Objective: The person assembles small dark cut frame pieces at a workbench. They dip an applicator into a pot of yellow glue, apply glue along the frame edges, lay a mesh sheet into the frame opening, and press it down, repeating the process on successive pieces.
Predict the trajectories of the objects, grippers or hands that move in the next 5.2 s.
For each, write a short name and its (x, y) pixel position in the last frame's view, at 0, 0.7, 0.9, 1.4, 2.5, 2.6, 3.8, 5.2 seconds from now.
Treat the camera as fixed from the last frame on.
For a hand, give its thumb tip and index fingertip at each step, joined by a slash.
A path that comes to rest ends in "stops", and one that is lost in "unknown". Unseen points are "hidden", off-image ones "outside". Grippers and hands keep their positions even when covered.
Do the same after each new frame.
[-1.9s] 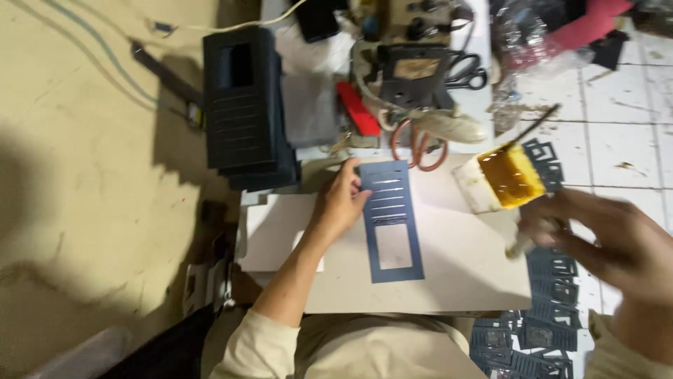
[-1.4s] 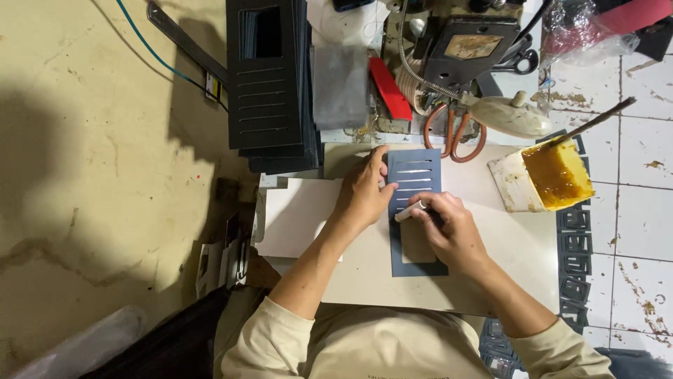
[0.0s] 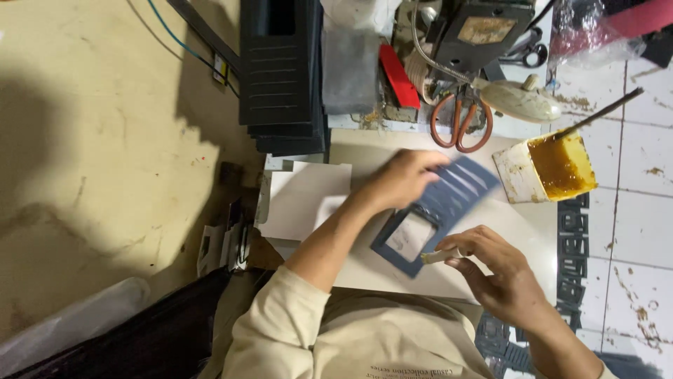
dark blue slotted frame piece: (436, 216) (454, 227) (453, 227) (446, 225) (441, 246) (437, 239) (417, 226) (402, 233)
small white glue applicator: (442, 255) (401, 217) (399, 215) hidden (566, 167) (573, 170) (404, 167) (460, 190)
left hand: (438, 176)/(448, 161) (383, 243)/(378, 207) (384, 247)/(380, 209) (384, 245)/(378, 210) (445, 185)/(447, 175) (436, 178)/(439, 164) (409, 265)/(396, 236) (357, 253)/(367, 219)
right hand: (447, 264)/(441, 250) (408, 223)/(402, 209) (403, 224)/(397, 209) (410, 266)/(398, 247) (574, 163)/(574, 152) (579, 166)/(577, 153) (408, 168)/(405, 157) (475, 196)/(466, 182)

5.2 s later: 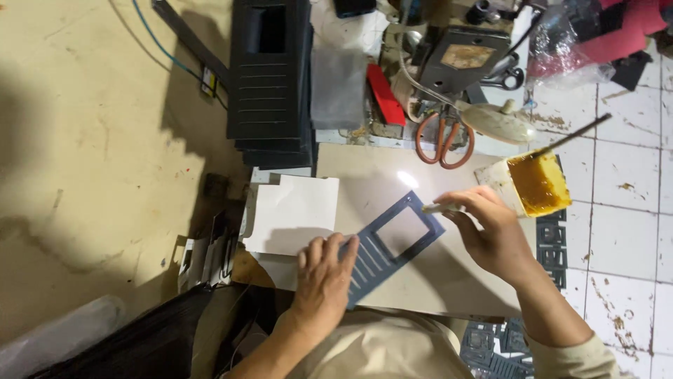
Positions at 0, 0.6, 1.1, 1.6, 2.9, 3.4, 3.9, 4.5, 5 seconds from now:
dark blue slotted frame piece: (385, 249) (379, 244) (381, 246) (385, 257) (401, 268) (407, 267) (401, 263) (406, 267) (410, 236)
small white glue applicator: (440, 208) (417, 205) (458, 218) (443, 153) (471, 172) (474, 174) (471, 173) (453, 168) (456, 170)
white notched paper sheet: (292, 215) (292, 215) (292, 215) (292, 215) (312, 227) (316, 242) stops
left hand: (341, 271)/(350, 236) (363, 271)/(344, 234) (361, 273)/(339, 230) (365, 286)/(342, 244) (362, 245)/(379, 240) (364, 244)/(393, 238) (371, 256)/(378, 227) (373, 245)/(384, 237) (392, 198)/(408, 200)
right hand: (454, 215)/(445, 201) (426, 213)/(415, 199) (463, 236)/(453, 220) (444, 188)/(438, 162) (454, 200)/(460, 178) (456, 204)/(459, 188) (456, 202)/(459, 182) (432, 204)/(438, 179) (466, 226)/(463, 215)

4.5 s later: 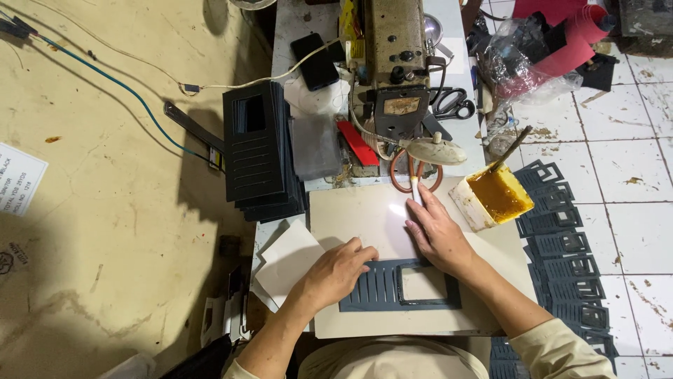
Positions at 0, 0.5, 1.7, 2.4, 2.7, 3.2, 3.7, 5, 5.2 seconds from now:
dark blue slotted frame piece: (399, 285) (400, 256) (387, 254) stops
single clear window sheet: hidden hidden hidden hidden hidden hidden (357, 174) (385, 280) (381, 281)
left hand: (364, 270)/(371, 260) (374, 226)/(388, 225) (268, 140)/(236, 130) (327, 150)/(312, 111) (319, 185)/(324, 106) (328, 175)/(324, 100) (323, 179)/(329, 94) (373, 283)/(376, 278) (361, 287)/(364, 284)
right hand: (408, 224)/(409, 202) (441, 238)/(437, 228) (427, 302)/(424, 275) (427, 286)/(427, 267) (413, 264)/(412, 242) (381, 221)/(376, 206) (371, 183)/(369, 177) (394, 300)/(398, 299) (392, 305)/(394, 305)

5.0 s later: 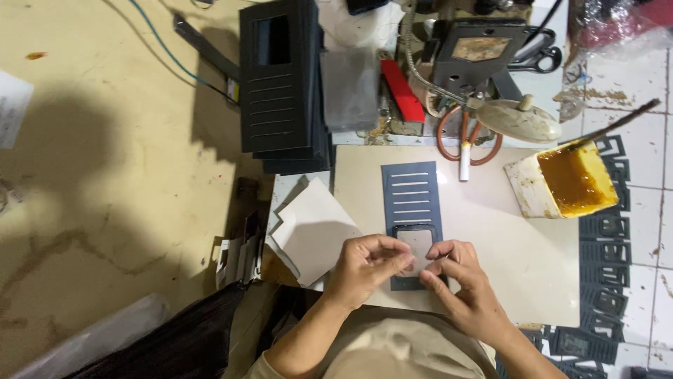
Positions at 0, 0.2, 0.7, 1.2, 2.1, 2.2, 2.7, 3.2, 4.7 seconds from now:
single clear window sheet: (419, 256) (414, 257) (417, 261) (405, 285) (409, 288) (416, 286) (414, 268) (420, 262) (417, 252)
left hand: (405, 258)/(409, 252) (390, 260)/(393, 256) (397, 269)/(400, 266) (384, 289)/(380, 282) (406, 286)/(411, 284) (402, 285)/(408, 289) (406, 274)/(407, 270) (391, 269)/(395, 267) (399, 251)/(389, 262)
right hand: (426, 279)/(430, 279) (423, 285)/(425, 286) (428, 290)/(430, 293) (420, 301)/(422, 306) (419, 301)/(412, 284) (429, 285)/(433, 269) (420, 273)/(416, 272) (447, 267)/(441, 268) (435, 246)/(446, 247)

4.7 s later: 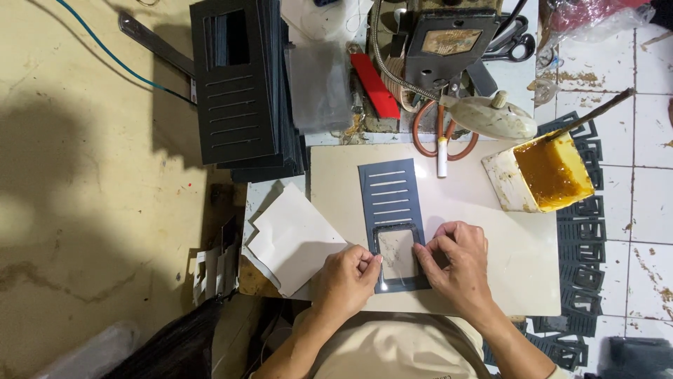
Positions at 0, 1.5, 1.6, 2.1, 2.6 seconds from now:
left hand: (381, 258)/(371, 268) (385, 261)/(377, 229) (385, 261)/(377, 230) (397, 263)/(389, 240) (388, 267)/(380, 239)
right hand: (416, 250)/(428, 250) (400, 229)/(423, 203) (415, 226)/(441, 204) (383, 152)/(387, 139) (335, 83)/(353, 77)

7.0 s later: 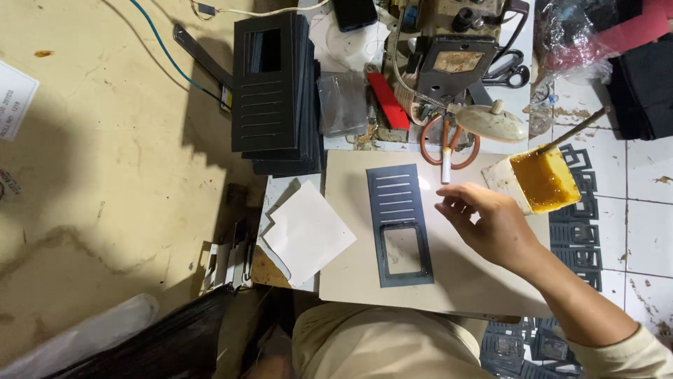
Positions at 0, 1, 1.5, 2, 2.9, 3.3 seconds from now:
left hand: (289, 357)/(286, 346) (383, 249)/(382, 223) (406, 259)/(399, 223) (411, 272)/(400, 231) (381, 292)/(384, 271) (381, 296)/(383, 273)
right hand: (442, 208)/(441, 193) (395, 221)/(411, 190) (417, 221)/(437, 190) (427, 265)/(441, 228) (394, 258)/(403, 217) (390, 231)/(401, 186)

